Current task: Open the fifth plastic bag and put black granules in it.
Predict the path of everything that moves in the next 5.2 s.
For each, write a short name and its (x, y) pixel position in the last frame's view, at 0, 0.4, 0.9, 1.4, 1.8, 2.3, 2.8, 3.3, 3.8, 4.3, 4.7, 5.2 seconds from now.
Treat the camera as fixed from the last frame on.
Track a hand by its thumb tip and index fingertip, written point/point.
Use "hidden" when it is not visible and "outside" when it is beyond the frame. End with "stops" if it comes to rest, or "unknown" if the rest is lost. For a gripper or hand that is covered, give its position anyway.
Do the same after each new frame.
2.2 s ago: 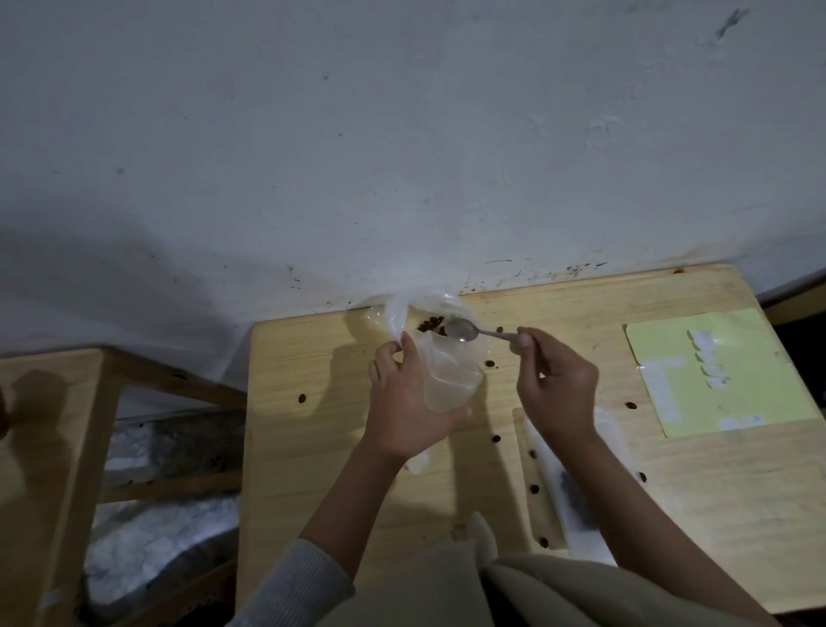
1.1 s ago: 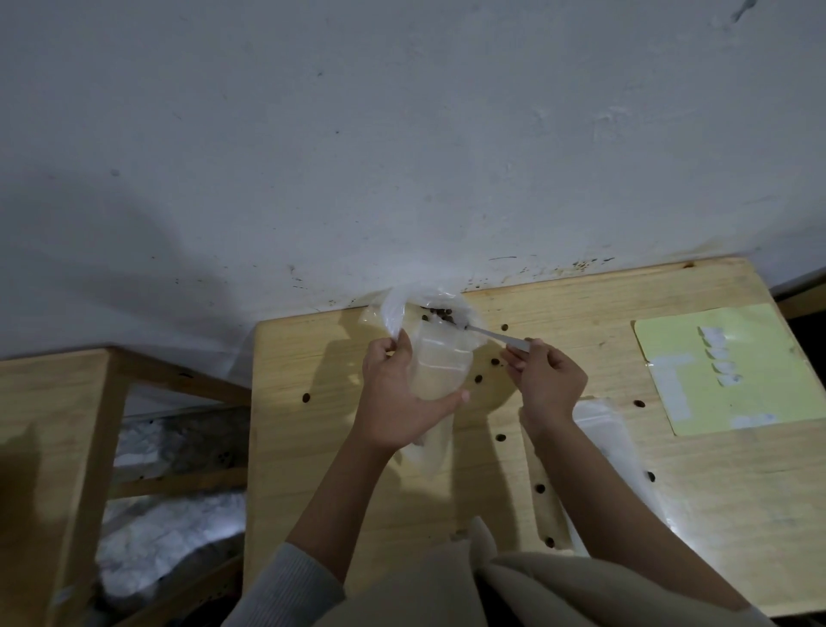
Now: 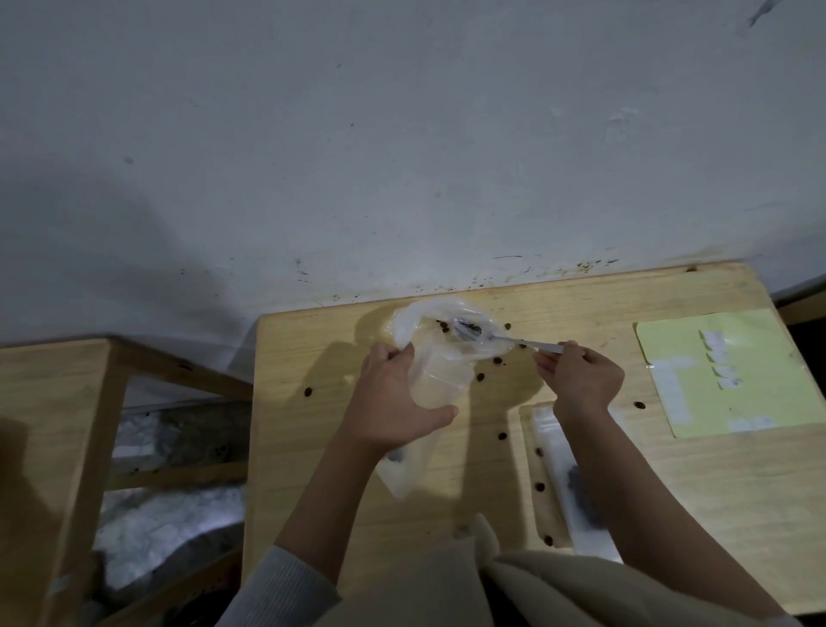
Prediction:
metal spoon: (508, 340) (501, 335) (512, 334) (498, 337) (498, 337) (506, 336) (503, 334) (497, 330) (512, 322) (495, 330) stops
clear zip bag with black granules: (426, 407) (429, 403) (419, 415) (433, 403) (454, 436) (438, 438) (436, 432) (434, 410) (439, 405) (459, 424) (439, 430) (424, 433)
crumpled clear bag with rolled rim: (450, 330) (443, 325) (447, 330) (444, 324) (441, 334) (442, 334) (441, 329) (430, 328) (430, 328) (430, 328) (432, 338) (430, 328)
left hand: (458, 404)/(408, 337) (462, 402)/(419, 339) (448, 407)/(406, 349) (465, 406)/(427, 326) (495, 427)/(448, 359) (475, 421)/(449, 389) (474, 420)/(443, 370) (468, 412)/(414, 342) (474, 406)/(422, 347) (496, 424)/(457, 376) (473, 432)/(433, 368) (462, 419)/(413, 361)
right hand: (569, 347)/(551, 349) (552, 328)/(535, 331) (575, 347)/(560, 346) (556, 339)/(541, 341) (559, 339)/(540, 344) (567, 342)/(553, 343) (566, 332)/(550, 334) (568, 308)/(551, 315) (569, 319)/(555, 315) (528, 328)/(516, 338) (547, 330)/(528, 341) (555, 337)/(540, 341)

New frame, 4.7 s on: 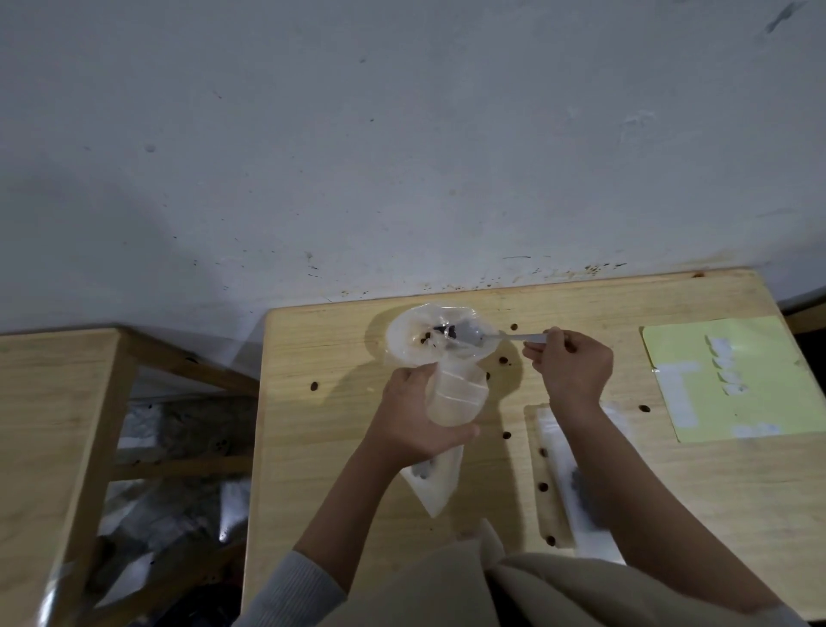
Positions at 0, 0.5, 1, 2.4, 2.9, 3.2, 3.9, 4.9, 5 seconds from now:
metal spoon: (505, 336) (501, 334) (502, 342) (503, 342) (501, 339) (498, 335) (490, 340) (474, 334) (473, 334)
clear zip bag with black granules: (445, 427) (430, 429) (432, 408) (433, 426) (429, 414) (433, 408) (443, 410) (438, 405) (438, 403)
crumpled clear bag with rolled rim: (440, 335) (437, 326) (437, 322) (438, 328) (429, 322) stops
left hand: (479, 429)/(440, 365) (469, 416)/(420, 358) (465, 410)/(415, 347) (470, 416)/(420, 355) (461, 413)/(415, 351) (464, 406)/(415, 346) (476, 414)/(423, 347) (475, 401)/(423, 343) (475, 400)/(423, 342)
right hand: (555, 330)/(536, 341) (562, 338)/(547, 341) (569, 318)/(552, 325) (563, 347)/(546, 349) (572, 325)/(556, 330) (562, 315)/(548, 319) (542, 332)/(517, 355) (515, 348)/(502, 346) (512, 346)/(499, 344)

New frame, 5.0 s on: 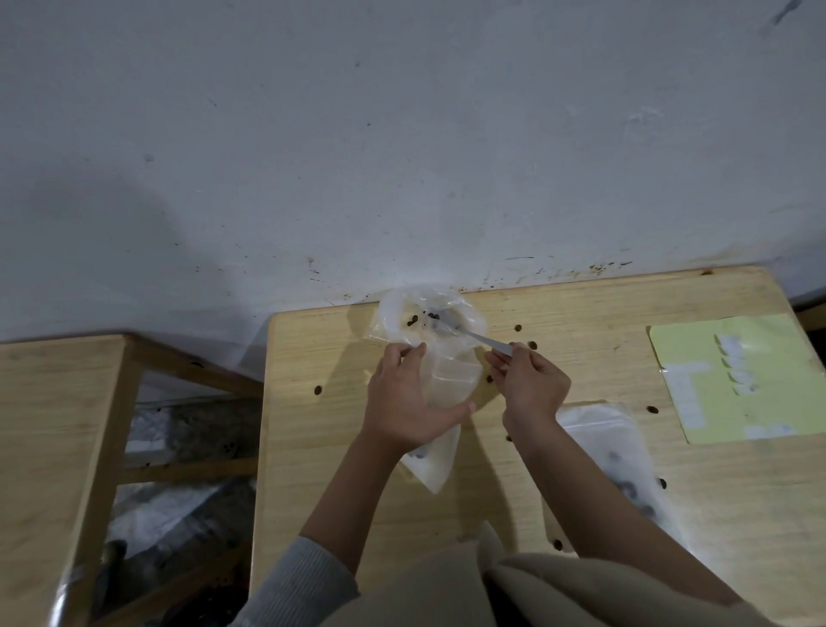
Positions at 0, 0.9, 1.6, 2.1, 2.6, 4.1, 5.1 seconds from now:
metal spoon: (476, 336) (485, 337) (511, 340) (491, 315) (465, 329) (453, 317) (449, 323)
clear zip bag with black granules: (441, 407) (429, 397) (423, 400) (426, 397) (432, 408) (433, 405) (421, 409)
crumpled clear bag with rolled rim: (430, 321) (425, 310) (416, 317) (416, 317) (413, 320) (415, 317) (408, 325)
left hand: (478, 404)/(425, 345) (459, 396)/(410, 338) (453, 400)/(400, 337) (459, 400)/(406, 339) (463, 413)/(410, 347) (463, 402)/(411, 344) (447, 407)/(406, 355)
right hand: (516, 348)/(502, 346) (533, 351)/(521, 349) (580, 343)/(562, 347) (564, 305)/(547, 307) (503, 310)/(495, 340) (492, 306)/(477, 326) (502, 310)/(486, 319)

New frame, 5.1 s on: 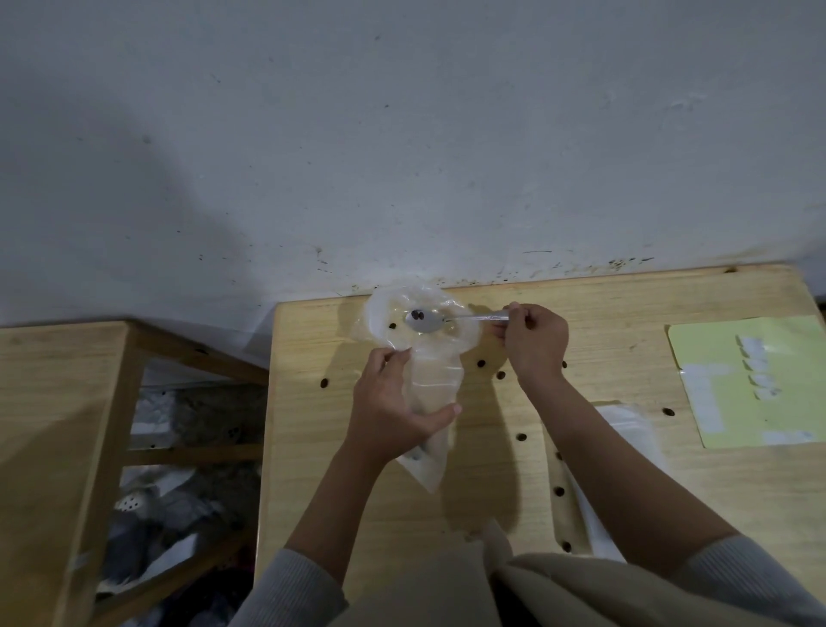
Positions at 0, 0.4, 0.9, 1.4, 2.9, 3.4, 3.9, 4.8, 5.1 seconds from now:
metal spoon: (461, 318) (454, 311) (468, 322) (455, 330) (492, 330) (520, 314) (524, 326) (513, 349) (512, 341)
clear zip bag with black granules: (431, 407) (429, 407) (426, 407) (428, 411) (432, 414) (435, 419) (439, 407) (455, 416) (470, 440)
left hand: (459, 407)/(416, 350) (456, 407)/(412, 357) (454, 401)/(408, 350) (457, 407)/(410, 364) (462, 402)/(406, 350) (467, 401)/(417, 347) (470, 391)/(422, 340) (493, 409)/(427, 343) (501, 435)/(425, 357)
right hand: (516, 306)/(499, 315) (509, 293)/(493, 299) (530, 316)/(512, 321) (503, 301)/(494, 329) (559, 314)/(540, 313) (591, 321)/(575, 319) (540, 364)/(535, 342) (519, 368)/(511, 368) (501, 400)/(506, 401)

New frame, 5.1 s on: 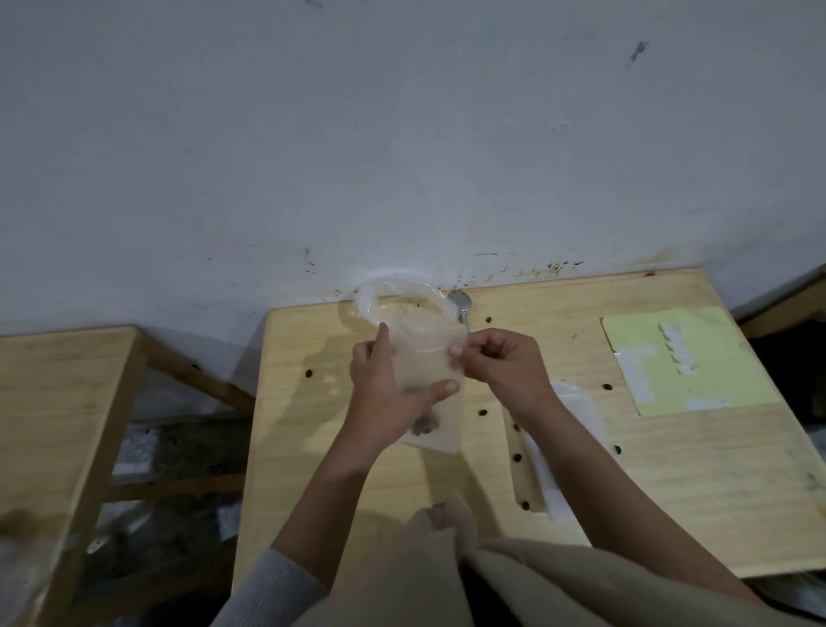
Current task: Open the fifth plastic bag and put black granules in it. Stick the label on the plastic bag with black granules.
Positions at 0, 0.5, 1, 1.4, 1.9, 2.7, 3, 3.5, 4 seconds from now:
clear zip bag with black granules: (429, 387) (448, 402) (445, 430) (442, 446) (457, 443) (528, 474) (560, 458) (597, 389) (606, 341)
left hand: (453, 379)/(393, 326) (401, 350)/(404, 360) (400, 368)/(407, 384) (430, 391)/(431, 385) (430, 389)/(433, 391) (500, 420)/(510, 418) (535, 416)/(537, 431) (569, 348)/(560, 326) (597, 325)/(592, 294)
right hand: (451, 350)/(455, 350) (485, 346)/(490, 356) (467, 370)/(466, 374) (458, 397)/(459, 391) (470, 400)/(473, 389) (568, 409)/(576, 432) (587, 391)/(593, 406) (687, 341)/(681, 341) (685, 327)/(684, 333)

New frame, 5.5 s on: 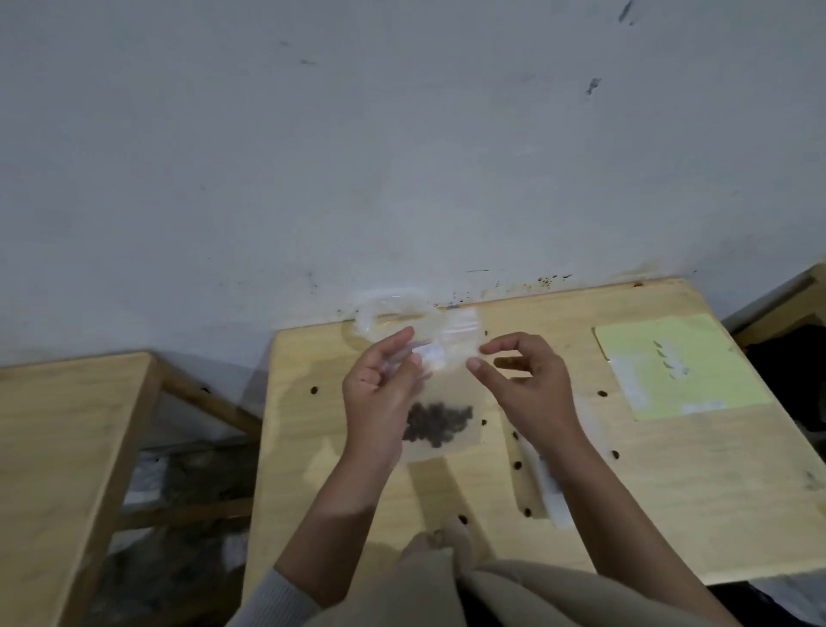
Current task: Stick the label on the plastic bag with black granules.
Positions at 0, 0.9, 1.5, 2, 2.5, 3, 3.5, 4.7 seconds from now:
clear zip bag with black granules: (439, 385) (297, 374) (314, 379) (316, 384) (321, 365) (308, 375) stops
small white label: (430, 354) (299, 345) (314, 352) (316, 359) (319, 339) (303, 347) stops
clear zip bag with black granules: (574, 467) (574, 467) (574, 467) (574, 467) (574, 467) (574, 467) (560, 455) (586, 382)
left hand: (417, 356)/(412, 330) (279, 389)/(266, 364) (297, 394)/(284, 371) (288, 399)/(283, 374) (304, 390)/(289, 357) (315, 394)/(300, 369) (521, 453)/(511, 427) (570, 358)/(570, 336)
right hand: (470, 359)/(483, 352) (309, 387)/(307, 363) (332, 386)/(321, 370) (326, 385)/(315, 367) (342, 379)/(337, 362) (363, 387)/(370, 367) (582, 432)/(592, 418) (666, 343)/(665, 349)

